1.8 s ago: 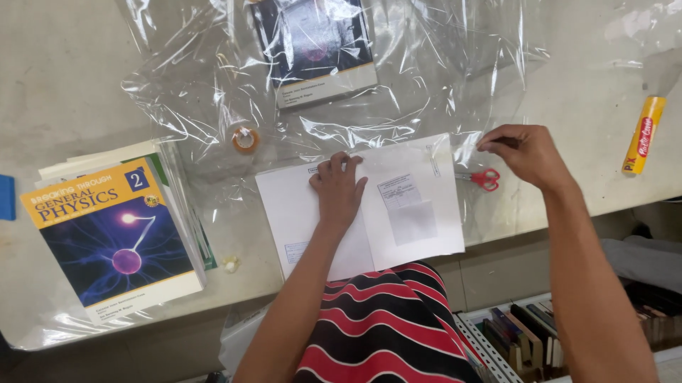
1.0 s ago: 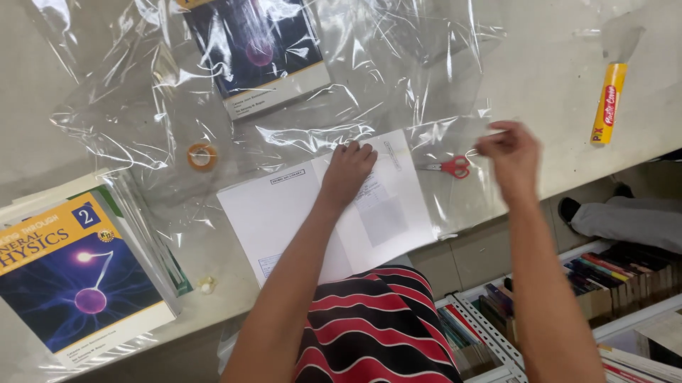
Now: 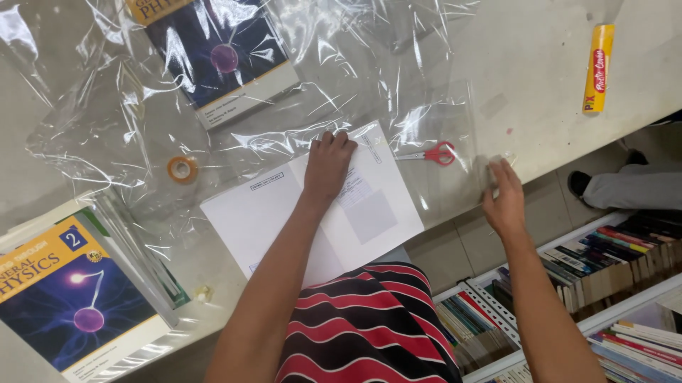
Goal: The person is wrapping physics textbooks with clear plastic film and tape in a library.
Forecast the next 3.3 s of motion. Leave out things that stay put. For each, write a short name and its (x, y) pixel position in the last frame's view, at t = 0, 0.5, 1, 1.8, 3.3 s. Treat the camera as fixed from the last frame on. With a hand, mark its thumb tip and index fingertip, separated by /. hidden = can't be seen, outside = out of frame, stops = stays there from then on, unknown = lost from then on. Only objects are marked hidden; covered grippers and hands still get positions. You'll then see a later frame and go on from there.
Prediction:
General Physics 2 textbook: (314, 211) (311, 211) (308, 212) (320, 223) (326, 238)
cut piece of clear plastic film: (435, 176) (435, 176) (433, 180) (445, 189) (435, 223)
left hand: (345, 155)/(351, 148) (351, 146)/(352, 141) (349, 135)/(350, 131) (264, 183)/(250, 163) (263, 267)/(258, 260)
right hand: (489, 189)/(494, 164) (386, 154)/(399, 136) (386, 157)/(393, 156) (463, 188)/(463, 184) (403, 220)/(404, 199)

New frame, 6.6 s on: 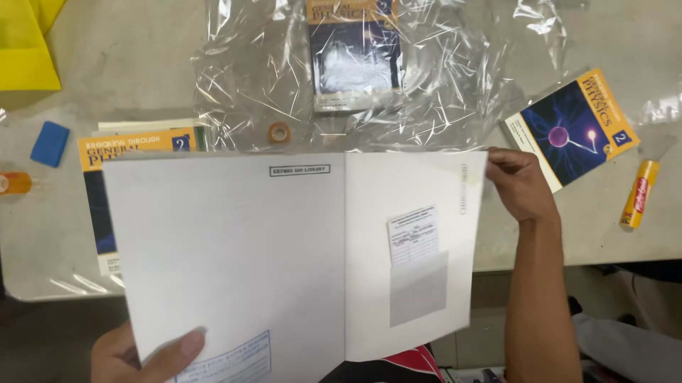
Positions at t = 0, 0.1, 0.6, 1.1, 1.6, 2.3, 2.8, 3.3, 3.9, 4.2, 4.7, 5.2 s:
General Physics 2 textbook: (330, 261) (316, 267) (330, 270) (351, 318) (431, 351) (354, 245) (341, 264) (304, 262) (322, 255) (307, 249) (300, 246) (345, 246)
red-handled scissors: (344, 194) (344, 194) (344, 194) (344, 194) (344, 194) (344, 194) (344, 194) (344, 194) (344, 194) (351, 197) (389, 166) (192, 205)
cut piece of clear plastic film: (488, 229) (470, 230) (461, 239) (411, 260) (467, 278) (459, 227) (441, 247) (433, 249) (434, 246) (421, 242) (375, 225) (375, 225)
left hand: (185, 334)/(184, 303) (187, 326)/(189, 302) (245, 294)/(255, 280) outside/(284, 371) outside/(333, 373) (283, 253)/(269, 243) (288, 262)/(260, 244) (315, 258)/(320, 240) (361, 261)/(364, 246) (333, 259)/(340, 252) (345, 266)/(350, 240) (343, 281)/(344, 252)
right hand: (490, 162)/(481, 150) (475, 165)/(471, 157) (459, 176)/(461, 171) (410, 297)/(407, 285) (482, 301)/(474, 292) (428, 236)/(431, 238) (397, 284)/(398, 280) (381, 244)/(392, 211) (394, 213)/(393, 200) (373, 181)/(377, 191) (429, 152)/(433, 157) (182, 190)/(191, 182)

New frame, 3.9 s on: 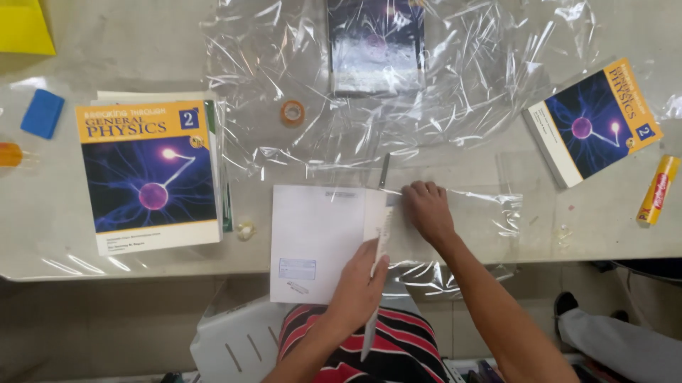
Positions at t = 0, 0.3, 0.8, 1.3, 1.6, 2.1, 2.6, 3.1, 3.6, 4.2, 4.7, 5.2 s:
General Physics 2 textbook: (341, 247) (326, 241) (317, 237) (358, 235) (366, 236) (369, 231) (385, 231) (390, 234) (383, 219) (378, 216) (383, 215) (365, 225)
red-handled scissors: (383, 181) (376, 187) (415, 155) (195, 193) (179, 181) stops
cut piece of clear plastic film: (453, 236) (444, 234) (410, 219) (410, 219) (410, 219) (492, 212) (481, 214) (507, 215) (508, 193) (500, 185) (494, 202) (487, 215)
left hand: (383, 253)/(384, 237) (354, 252)/(359, 243) (367, 259)/(369, 231) (356, 271)/(356, 242) (355, 274)/(353, 242) (390, 201)/(405, 183) (410, 185)/(437, 168) (418, 178)/(429, 172) (447, 182)/(451, 180) (454, 149)/(457, 144) (467, 132)/(470, 128) (394, 162)/(399, 147)
right hand: (406, 202)/(405, 188) (387, 168)/(390, 178) (451, 139)/(454, 145) (187, 177)/(196, 168) (259, 184)/(257, 166) (441, 243)/(449, 237) (416, 285)/(430, 254) (441, 286)/(440, 271) (435, 217)/(446, 201) (438, 211)/(452, 186) (470, 222)/(455, 214) (426, 254)/(432, 256)

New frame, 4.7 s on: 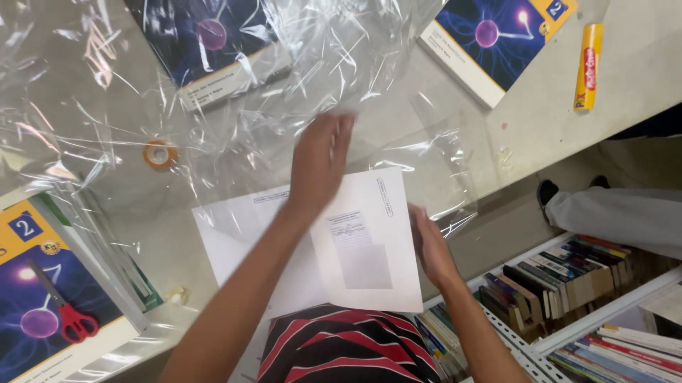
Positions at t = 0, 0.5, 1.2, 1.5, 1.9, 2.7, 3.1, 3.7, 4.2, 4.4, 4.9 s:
General Physics 2 textbook: (314, 245) (305, 257) (312, 247) (312, 239) (309, 247) (300, 245) (302, 235) (314, 247) (304, 260) (278, 282) (329, 295)
cut piece of clear plastic film: (426, 186) (421, 210) (429, 184) (433, 188) (431, 197) (424, 185) (432, 182) (378, 338) stops
left hand: (351, 135)/(355, 126) (303, 180)/(300, 159) (370, 141)/(363, 141) (357, 187)/(358, 163) (317, 176)/(286, 149) (356, 291)/(369, 261) (367, 279)/(365, 242) (263, 309)/(223, 314) (252, 345)/(251, 338) outside/(228, 380) outside
right hand: (409, 217)/(396, 206) (385, 252)/(394, 249) (397, 254)/(403, 253) (400, 229)/(407, 226) (399, 224)/(409, 219) (429, 237)/(426, 240) (445, 222)/(438, 226) (353, 272)/(362, 243) (343, 275)/(349, 243) (326, 291)/(329, 257) (361, 270)/(346, 264)

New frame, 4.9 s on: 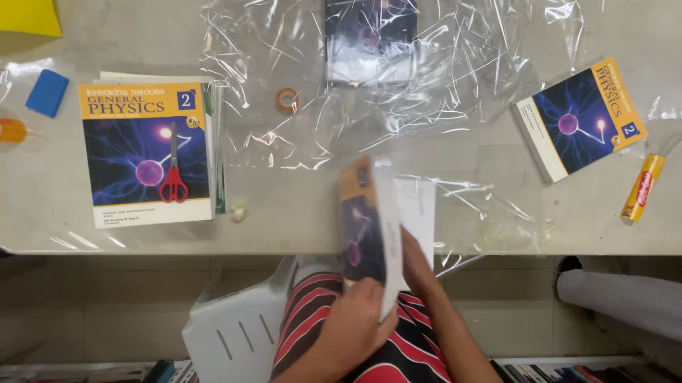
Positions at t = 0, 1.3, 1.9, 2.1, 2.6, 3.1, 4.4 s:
General Physics 2 textbook: (378, 234) (469, 252) (530, 281) (381, 218) (364, 211) (355, 214) (379, 124)
cut piece of clear plastic film: (464, 218) (546, 214) (573, 186) (445, 211) (425, 194) stops
large crumpled clear plastic sheet: (386, 64) (386, 64) (386, 64) (386, 64) (386, 64) (383, 36) outside
left hand: (396, 307)/(383, 294) (437, 259)/(438, 246) (464, 296)/(470, 277) (352, 213)/(353, 208) (317, 160)/(293, 151) (323, 88)/(310, 76) outside
right hand: (401, 236)/(387, 231) (527, 282)/(521, 248) (572, 315)/(566, 281) (416, 224)/(415, 205) (390, 213)/(399, 199) (392, 195)/(416, 185) unknown

